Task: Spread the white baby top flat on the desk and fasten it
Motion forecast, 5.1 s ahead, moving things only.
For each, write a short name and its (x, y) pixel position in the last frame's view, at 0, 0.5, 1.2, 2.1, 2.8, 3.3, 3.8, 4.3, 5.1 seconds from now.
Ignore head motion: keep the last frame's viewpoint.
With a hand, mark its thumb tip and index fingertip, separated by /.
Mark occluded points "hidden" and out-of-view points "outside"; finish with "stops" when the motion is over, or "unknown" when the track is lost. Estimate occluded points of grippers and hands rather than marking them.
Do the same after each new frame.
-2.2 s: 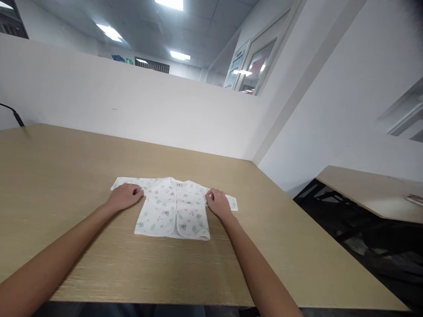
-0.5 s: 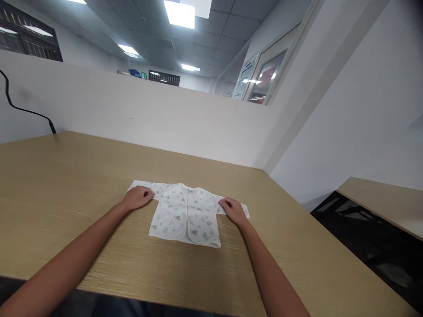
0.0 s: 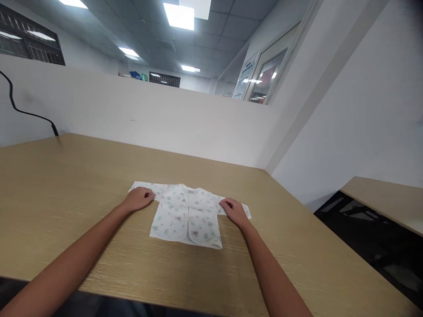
left hand: (154, 194)/(145, 200) (154, 195)/(145, 200) (154, 195)/(145, 200) (154, 195)/(146, 200) (154, 195)/(146, 201) (154, 195)/(146, 201) (155, 193)/(155, 186) (177, 206)/(178, 193) (183, 195)/(185, 195)
right hand: (222, 202)/(221, 206) (222, 202)/(220, 206) (221, 202)/(220, 206) (221, 202)/(220, 207) (221, 202)/(220, 207) (221, 202)/(220, 207) (227, 202)/(229, 196) (201, 202)/(198, 195) (199, 197)/(195, 194)

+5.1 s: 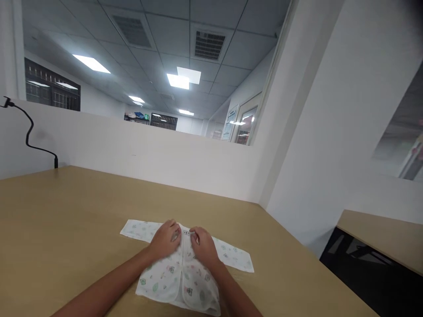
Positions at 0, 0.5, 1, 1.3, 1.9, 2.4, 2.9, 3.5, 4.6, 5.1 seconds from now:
left hand: (177, 236)/(179, 236) (180, 237)/(179, 239) (180, 237)/(181, 240) stops
right hand: (194, 238)/(190, 235) (188, 241)/(186, 240) (187, 237)/(185, 237) (189, 240)/(187, 239) (189, 242)/(188, 241) stops

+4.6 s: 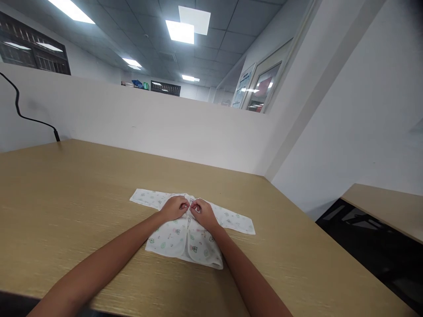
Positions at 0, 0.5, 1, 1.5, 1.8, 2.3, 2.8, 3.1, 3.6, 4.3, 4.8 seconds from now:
left hand: (186, 207)/(188, 209) (187, 208)/(188, 207) (186, 208)/(187, 209) (185, 208)/(187, 209) (186, 208)/(187, 209) (186, 207)/(188, 209) (186, 208)/(189, 209) (187, 208)/(189, 209) (187, 224)/(189, 223) (187, 218)/(188, 219) (186, 220)/(188, 220)
right hand: (193, 208)/(192, 208) (193, 208)/(192, 208) (194, 209)/(192, 208) (194, 208)/(190, 208) (194, 208)/(189, 207) (194, 209)/(189, 207) (193, 211)/(191, 213) (194, 216)/(190, 213) (189, 223)/(192, 223) (195, 220)/(194, 222) (194, 218)/(193, 220)

